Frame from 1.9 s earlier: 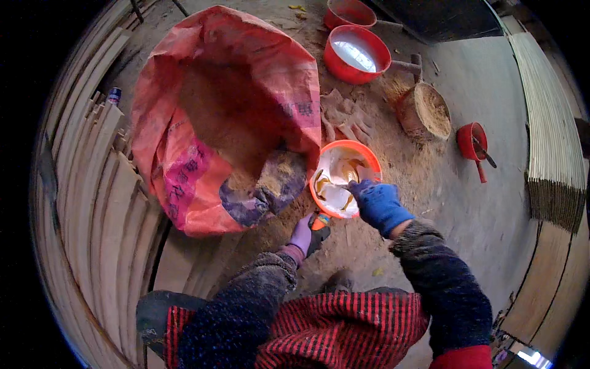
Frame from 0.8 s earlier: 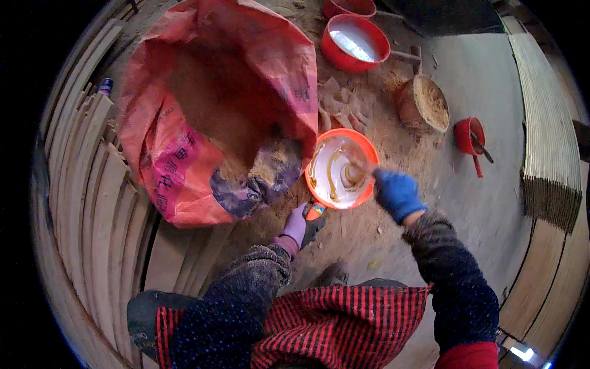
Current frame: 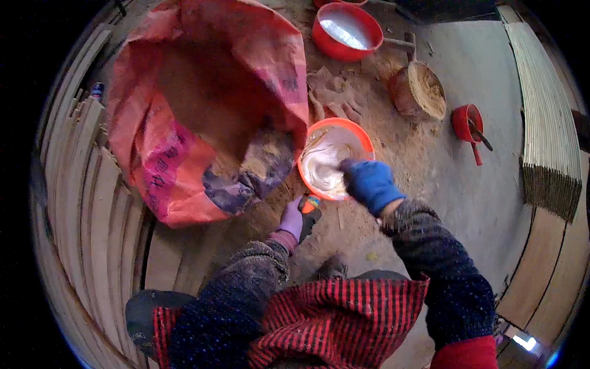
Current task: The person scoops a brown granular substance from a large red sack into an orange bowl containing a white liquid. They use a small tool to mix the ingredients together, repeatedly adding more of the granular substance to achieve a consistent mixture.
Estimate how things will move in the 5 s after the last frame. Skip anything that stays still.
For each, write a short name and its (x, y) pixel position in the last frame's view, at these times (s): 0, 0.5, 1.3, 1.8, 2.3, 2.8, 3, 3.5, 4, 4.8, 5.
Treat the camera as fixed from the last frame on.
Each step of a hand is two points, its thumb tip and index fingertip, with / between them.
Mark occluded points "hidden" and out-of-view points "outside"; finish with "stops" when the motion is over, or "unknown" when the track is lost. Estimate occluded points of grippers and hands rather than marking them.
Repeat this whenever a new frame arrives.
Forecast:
small metal putty knife: (335, 167) (332, 158) (357, 152) (341, 180) (356, 149) (347, 158) (334, 159) (318, 166) (336, 129) (346, 136) (324, 161)
right hand: (349, 172)/(347, 170) (334, 168)/(329, 163) (366, 164)/(362, 160) (355, 187)/(352, 182) (369, 158)/(371, 155) (362, 167)/(350, 167) (342, 173)/(334, 173) (330, 172)/(331, 172) (345, 130)/(348, 123) (360, 144)/(359, 141) (342, 163)/(337, 162)

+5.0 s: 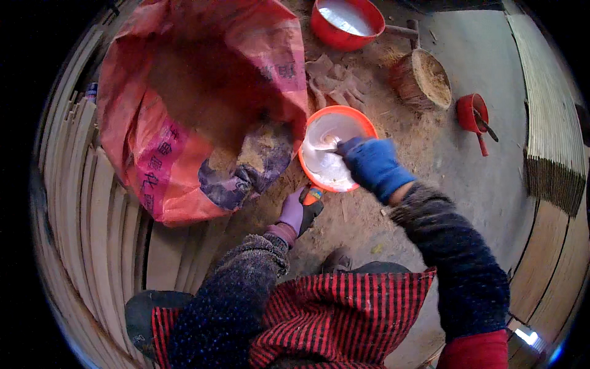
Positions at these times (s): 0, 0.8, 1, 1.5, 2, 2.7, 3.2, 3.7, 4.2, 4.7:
small metal putty knife: (331, 150) (367, 163) (358, 159) (355, 187) (361, 157) (357, 169) (347, 146) (354, 138) (359, 151) (352, 144)
left hand: (322, 205)/(316, 192) (322, 202)/(315, 190) (325, 202)/(318, 191) (323, 203)/(314, 193) (318, 201)/(313, 192) (318, 199)/(316, 192) (303, 220)/(296, 195) (192, 87)/(182, 74) (210, 62)/(196, 53) (250, 99)/(248, 90)
right hand: (350, 152)/(345, 151) (377, 175)/(381, 172) (367, 163)/(365, 173) (362, 198)/(359, 201) (377, 169)/(382, 170) (363, 176)/(362, 177) (362, 157)/(363, 159) (370, 148)/(369, 146) (371, 164)/(373, 161) (364, 158)/(363, 158)

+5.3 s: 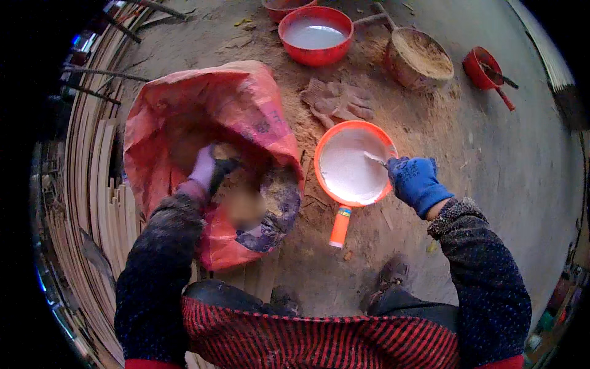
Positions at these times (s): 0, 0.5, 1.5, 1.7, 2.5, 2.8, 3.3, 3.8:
orange plastic bowl with handle: (355, 164) (355, 164) (351, 169) (357, 169) (387, 175) (383, 175) (385, 175) (394, 176)
small metal putty knife: (379, 161) (385, 165) (389, 166) (405, 164) (415, 171) (398, 181) (400, 167) (413, 176)
handful of brown sawdust: (226, 152) (347, 136) (356, 168) hidden hidden hidden hidden hidden
left hand: (232, 154)/(234, 151) (372, 157)/(369, 137) (360, 227)/(351, 215) (362, 227)/(355, 216) (377, 228)/(368, 213) (371, 225)/(364, 214) (373, 224)/(368, 213) (385, 228)/(377, 212)
right hand: (397, 173)/(398, 171) (401, 177)/(405, 175) (407, 177)/(407, 175) (424, 179)/(425, 173) (431, 184)/(429, 178) (413, 193)/(413, 188) (411, 183)/(413, 178) (424, 191)/(426, 188)

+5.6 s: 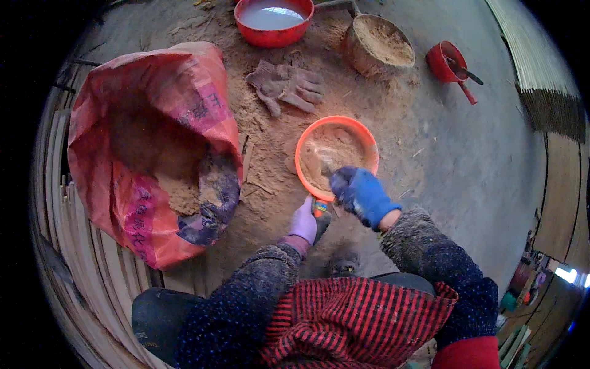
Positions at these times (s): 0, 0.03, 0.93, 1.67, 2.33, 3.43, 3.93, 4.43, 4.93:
small metal putty knife: (328, 172) (324, 174) (345, 169) (352, 173) (337, 152) (336, 164) (321, 158) (339, 122) (339, 140)
right hand: (338, 184)/(341, 183) (339, 190)/(341, 188) (367, 178)/(365, 174) (362, 177)/(358, 185) (349, 169)/(337, 161) (358, 174)/(349, 163) (332, 164)/(331, 160) (369, 123)/(360, 118) (365, 144)/(356, 135)

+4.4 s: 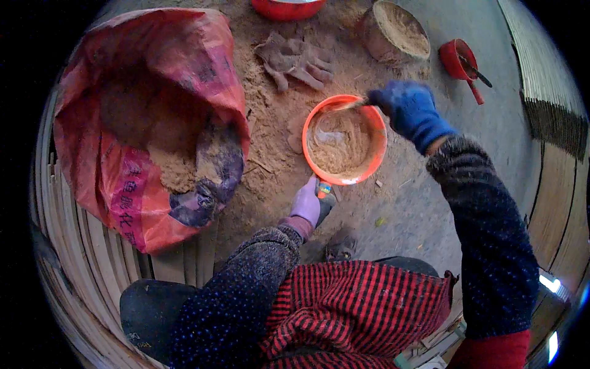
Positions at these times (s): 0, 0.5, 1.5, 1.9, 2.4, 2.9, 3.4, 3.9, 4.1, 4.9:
small metal putty knife: (354, 104) (356, 122) (370, 151) (371, 141) (357, 142) (358, 142) (363, 145) (363, 145) (368, 148) (357, 153)
handful of brown sawdust: hidden hidden hidden hidden hidden hidden (147, 107) (351, 116) (350, 126) (345, 141)
left hand: (326, 196)/(321, 179) (328, 197)/(323, 179) (330, 197)/(324, 180) (322, 197)/(323, 182) (159, 85)/(168, 88) (218, 123)/(215, 114) (161, 110)/(166, 104) (364, 138)/(364, 126) (362, 139)/(360, 122) (317, 145)/(314, 136)
right hand: (385, 109)/(376, 102) (382, 130)/(373, 120) (376, 160)/(372, 167) (385, 154)/(383, 150) (373, 161)/(372, 157) (372, 162)/(371, 160) (379, 165)/(378, 161) (377, 166)/(377, 159) (377, 163)/(377, 158) (379, 178)/(376, 161)

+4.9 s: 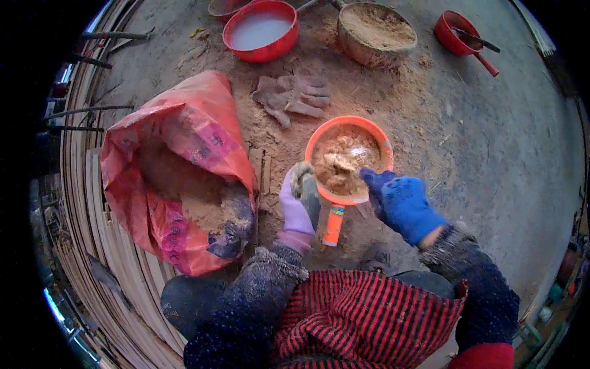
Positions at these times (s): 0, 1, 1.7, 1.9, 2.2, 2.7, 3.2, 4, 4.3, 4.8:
orange plastic bowl with handle: (348, 161) (359, 159) (358, 159) (361, 157) (357, 157) (361, 156) (359, 160) (356, 157) (362, 156) (362, 155)
small metal putty knife: (355, 172) (368, 169) (346, 167) (350, 180) (357, 149) (371, 159) (356, 167) (365, 166) (371, 161) (373, 171)
left hand: (312, 175)/(310, 167) (352, 220)/(344, 203) (351, 217)/(343, 199) stops
right hand: (382, 192)/(376, 175) (386, 181)/(382, 171) (356, 176)/(355, 172) (362, 186)/(361, 182) (378, 162)/(371, 153) (389, 175)/(383, 164) (382, 173)/(374, 161) (369, 169)/(372, 172) (381, 175)/(382, 165) (382, 175)/(382, 169)

